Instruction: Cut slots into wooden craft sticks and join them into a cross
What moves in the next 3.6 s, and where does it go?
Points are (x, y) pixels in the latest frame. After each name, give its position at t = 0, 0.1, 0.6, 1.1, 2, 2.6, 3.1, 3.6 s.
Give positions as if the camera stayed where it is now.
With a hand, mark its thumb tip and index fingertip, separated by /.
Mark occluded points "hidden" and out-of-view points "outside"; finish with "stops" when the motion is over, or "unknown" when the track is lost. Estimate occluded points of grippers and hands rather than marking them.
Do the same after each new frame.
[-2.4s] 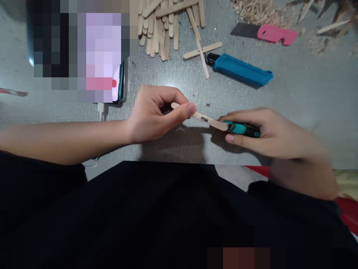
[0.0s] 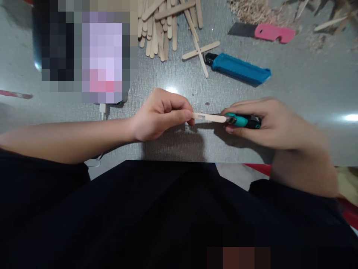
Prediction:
slotted wooden craft stick: (199, 117) (199, 117) (202, 111) (200, 112) (201, 107) (201, 105) (199, 109) (201, 99)
teal and black craft knife: (238, 120) (238, 121) (238, 119) (237, 121) (233, 119) (236, 115) (234, 118) (233, 114)
left hand: (201, 117)/(193, 128) (200, 117)/(193, 129) (208, 116)/(190, 128) (198, 117)/(191, 128) (209, 118)/(189, 133) (202, 106)/(196, 111) (204, 110)/(195, 115) (207, 109)/(191, 127)
right hand: (221, 133)/(222, 130) (222, 135)/(221, 130) (220, 131)/(220, 126) (220, 132)/(219, 128) (217, 126)/(217, 126) (220, 121)/(216, 120) (220, 123)/(220, 126) (218, 121)/(222, 121)

